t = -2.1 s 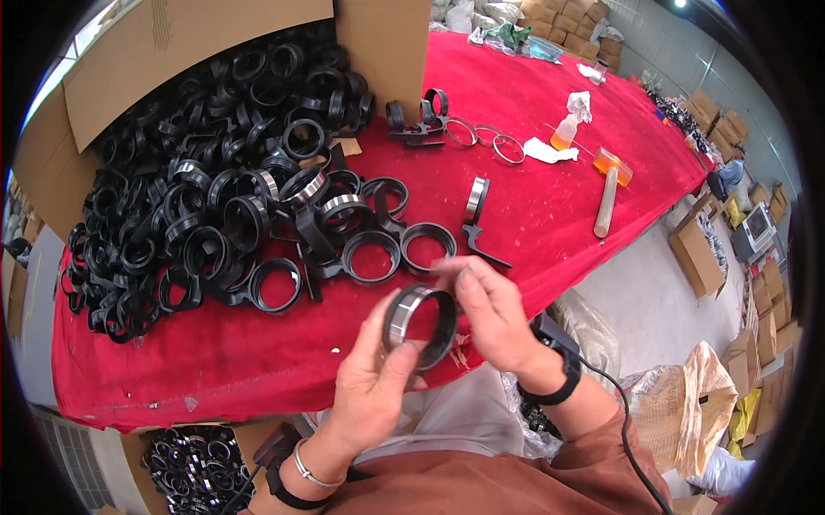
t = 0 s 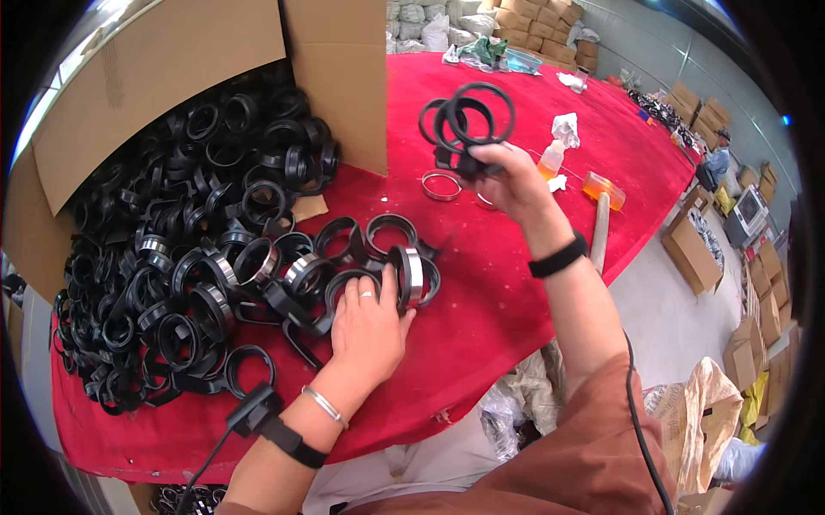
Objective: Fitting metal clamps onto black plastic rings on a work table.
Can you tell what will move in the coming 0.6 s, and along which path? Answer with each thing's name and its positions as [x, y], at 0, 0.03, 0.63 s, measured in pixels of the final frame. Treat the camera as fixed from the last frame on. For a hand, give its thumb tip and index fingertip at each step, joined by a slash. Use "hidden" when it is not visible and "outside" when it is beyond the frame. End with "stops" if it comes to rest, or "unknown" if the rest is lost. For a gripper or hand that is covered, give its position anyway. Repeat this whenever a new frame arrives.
black ring with metal clamp: [407, 277] [407, 269] [410, 208]
bunch of black plastic rings: [465, 130] [473, 138] [430, 309]
left hand: [406, 318]/[384, 270] [406, 310]/[383, 263] [368, 261]/[356, 229]
right hand: [475, 151]/[467, 146] [485, 161]/[475, 154] [439, 340]/[439, 289]

